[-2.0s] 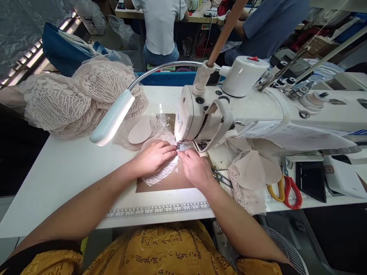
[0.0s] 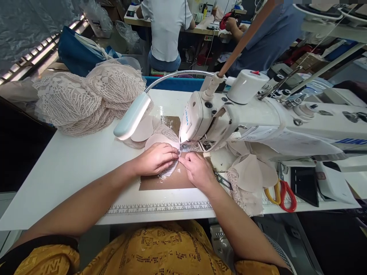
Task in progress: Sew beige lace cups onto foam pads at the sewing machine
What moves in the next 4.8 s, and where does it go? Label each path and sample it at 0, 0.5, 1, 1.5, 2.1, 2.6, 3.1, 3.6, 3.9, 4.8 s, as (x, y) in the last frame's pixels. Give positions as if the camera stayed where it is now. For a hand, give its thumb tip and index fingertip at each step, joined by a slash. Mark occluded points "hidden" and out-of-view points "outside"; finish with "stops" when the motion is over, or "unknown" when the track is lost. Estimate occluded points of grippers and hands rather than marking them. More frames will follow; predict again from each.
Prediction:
left hand: (173, 163)/(179, 159) (173, 166)/(180, 158) (172, 165)/(179, 159) (173, 167)/(179, 163) (173, 169)/(179, 168) (171, 168)/(178, 168) (174, 163)/(176, 163) (175, 161)/(181, 156) stops
right hand: (187, 163)/(178, 159) (189, 162)/(180, 158) (189, 163)/(180, 158) (187, 167)/(179, 166) (182, 165)/(179, 165) (181, 165)/(180, 167) (182, 169)/(181, 171) (183, 170)/(180, 170) (184, 168)/(180, 168) (187, 164)/(182, 162)

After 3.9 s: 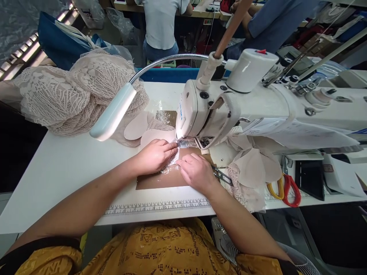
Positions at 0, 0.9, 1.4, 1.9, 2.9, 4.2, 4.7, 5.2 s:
beige lace cup with foam pad: (161, 144) (160, 141) (160, 140) (160, 140) (169, 158) (164, 154) (157, 148) (155, 143)
left hand: (173, 157)/(179, 150) (170, 158)/(179, 153) (170, 157)/(178, 153) (169, 156)/(179, 150) (170, 163)/(167, 159) (173, 162)/(179, 155) (171, 154)/(177, 149) (170, 152)/(178, 147)
right hand: (182, 165)/(178, 165) (185, 161)/(180, 159) (185, 160)/(179, 157) (186, 158)/(178, 151) (189, 156)/(182, 149) (188, 162)/(179, 158) stops

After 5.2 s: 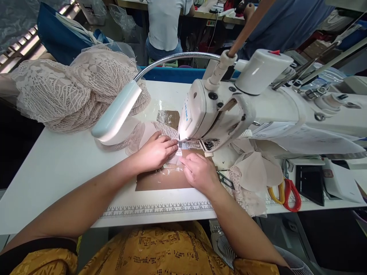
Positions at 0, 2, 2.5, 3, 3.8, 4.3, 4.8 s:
beige lace cup with foam pad: (156, 144) hidden hidden (164, 184) (163, 195) stops
small black thread snips: (226, 180) hidden hidden (215, 174) (186, 169) (187, 164) (179, 169)
left hand: (171, 153)/(179, 148) outside outside (178, 166)/(176, 157) (174, 174)/(176, 162) (176, 175)/(177, 174) (178, 174)/(178, 173)

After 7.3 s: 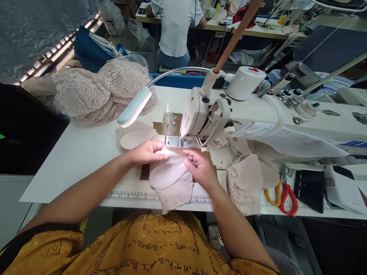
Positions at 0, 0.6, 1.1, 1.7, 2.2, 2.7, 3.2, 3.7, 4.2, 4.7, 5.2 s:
beige lace cup with foam pad: (171, 177) (172, 183) (173, 184) (175, 184) (172, 185) (169, 182) (169, 182) (169, 181) (169, 182) stops
small black thread snips: (191, 160) (182, 163) (183, 162) (190, 161) (188, 162) (182, 163) (184, 162) (184, 162) (182, 162) (186, 166) (192, 165)
left hand: (170, 157)/(166, 158) (172, 159)/(173, 161) (174, 159)/(174, 162) (171, 163)/(168, 161) (175, 164)/(171, 164) (173, 159)/(175, 160) (174, 159)/(174, 161) (174, 159)/(174, 161) (175, 159)/(171, 166) (175, 160)/(173, 164) (175, 163)/(172, 166)
right hand: (184, 160)/(182, 151) (179, 166)/(175, 153) (180, 164)/(177, 152) (182, 161)/(183, 147) (182, 162)/(181, 148) (179, 164)/(177, 153) (180, 163)/(179, 152) (181, 163)/(179, 152) (178, 163)/(177, 152) (177, 164)/(177, 162) (185, 163)/(184, 167)

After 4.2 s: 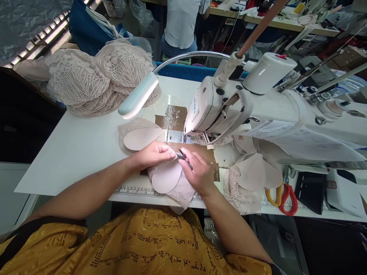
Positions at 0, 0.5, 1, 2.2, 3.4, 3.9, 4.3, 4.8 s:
beige lace cup with foam pad: (171, 179) (172, 181) (173, 180) (168, 181) (170, 177) (170, 179) (169, 169) (169, 167)
small black thread snips: (185, 158) (188, 163) (194, 162) (190, 159) (205, 155) (219, 161) stops
left hand: (179, 156)/(173, 162) (178, 157)/(176, 160) (178, 160)/(174, 162) (169, 151)/(164, 148) (159, 161)/(168, 150) (165, 152)/(170, 146) (176, 140)/(179, 140) (178, 158)/(182, 145)
right hand: (181, 160)/(180, 148) (180, 160)/(180, 158) (188, 160)/(187, 164) (179, 162)/(177, 151) (198, 155)/(196, 148) (186, 165)/(184, 167) (185, 158)/(182, 156) (185, 156)/(182, 148)

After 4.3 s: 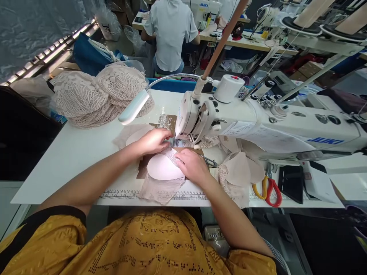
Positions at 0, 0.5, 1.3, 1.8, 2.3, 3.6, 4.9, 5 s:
beige lace cup with foam pad: (164, 171) (163, 170) (161, 160) (159, 159) (158, 156) (160, 153) stops
left hand: (169, 145)/(171, 144) (171, 160)/(174, 149) (165, 153)/(176, 146) (171, 158)/(176, 151) (170, 154)/(174, 153) (169, 153)/(177, 147) (169, 153)/(177, 150) (169, 153)/(176, 150)
right hand: (178, 161)/(175, 158) (178, 158)/(175, 152) (180, 156)/(177, 152) (183, 157)/(176, 152) (183, 158)/(176, 158) (184, 155)/(177, 148) (193, 152)/(189, 154) (193, 153)/(188, 155)

